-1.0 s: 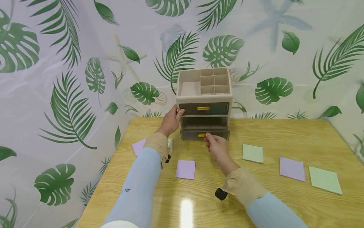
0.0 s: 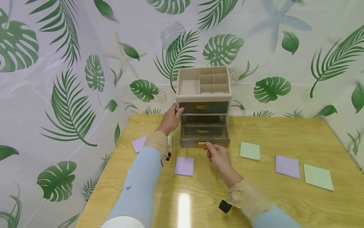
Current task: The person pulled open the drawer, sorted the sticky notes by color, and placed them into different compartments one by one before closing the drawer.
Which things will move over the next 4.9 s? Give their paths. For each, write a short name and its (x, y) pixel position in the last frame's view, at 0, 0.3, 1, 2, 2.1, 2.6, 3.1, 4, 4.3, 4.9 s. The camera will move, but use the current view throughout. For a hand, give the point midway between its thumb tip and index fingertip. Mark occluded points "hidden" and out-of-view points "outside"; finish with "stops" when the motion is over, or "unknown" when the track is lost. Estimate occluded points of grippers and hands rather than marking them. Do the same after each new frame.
light green sticky note pad: (250, 151) (250, 151) (250, 151) (250, 151) (250, 151) (250, 151) (249, 151) (248, 151) (248, 150) (248, 137)
left hand: (187, 111) (187, 111) (184, 114) (187, 138) stops
right hand: (209, 143) (209, 143) (213, 149) (259, 147) (258, 148) (255, 150) (252, 154) (256, 151) (256, 151) (257, 138)

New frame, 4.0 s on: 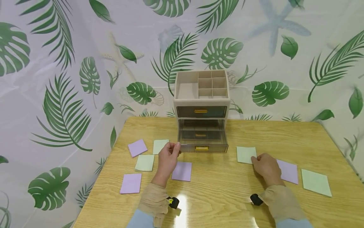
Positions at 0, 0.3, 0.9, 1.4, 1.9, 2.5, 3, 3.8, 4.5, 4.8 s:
light green sticky note pad: (246, 155) (246, 154) (247, 142) (244, 132) (236, 128) (225, 130) (212, 132) (196, 133) (192, 138) (190, 140)
right hand: (254, 155) (254, 154) (256, 142) (254, 134) (247, 130) (236, 130) (223, 132) (208, 132) (207, 137) (207, 138)

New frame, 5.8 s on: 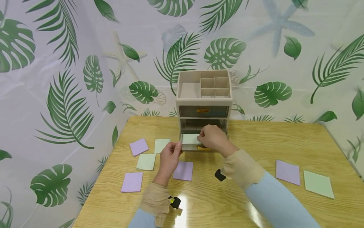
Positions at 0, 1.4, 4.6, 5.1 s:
right hand: (206, 137) (278, 150) unknown

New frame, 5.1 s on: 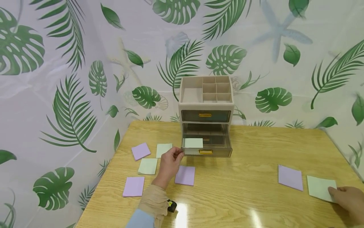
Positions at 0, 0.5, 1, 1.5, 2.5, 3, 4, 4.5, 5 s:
light green sticky note pad: hidden hidden (313, 160) (288, 148) (239, 131) (224, 132) (207, 138) (203, 140) (198, 142)

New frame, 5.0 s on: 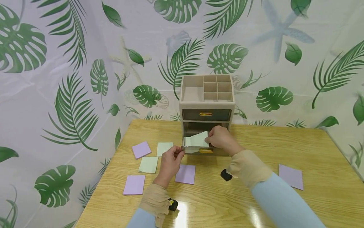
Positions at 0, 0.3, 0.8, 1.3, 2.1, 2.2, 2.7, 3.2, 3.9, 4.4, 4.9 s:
right hand: (212, 139) (211, 140) (209, 140) (208, 141) (210, 141) (211, 140) (210, 136) (229, 127) (236, 145) (231, 149) (231, 150)

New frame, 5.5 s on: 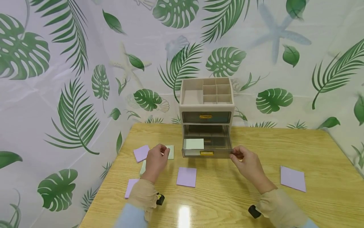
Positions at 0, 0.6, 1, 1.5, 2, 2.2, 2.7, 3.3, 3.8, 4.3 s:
light green sticky note pad: (168, 152) (168, 152) (168, 152) (167, 151) (167, 151) (167, 150) (169, 149) (171, 142) (172, 134) (174, 128)
left hand: (175, 147) (171, 149) (174, 152) (174, 152) (173, 151) (172, 149) (171, 143) (172, 136) (173, 129) (174, 123)

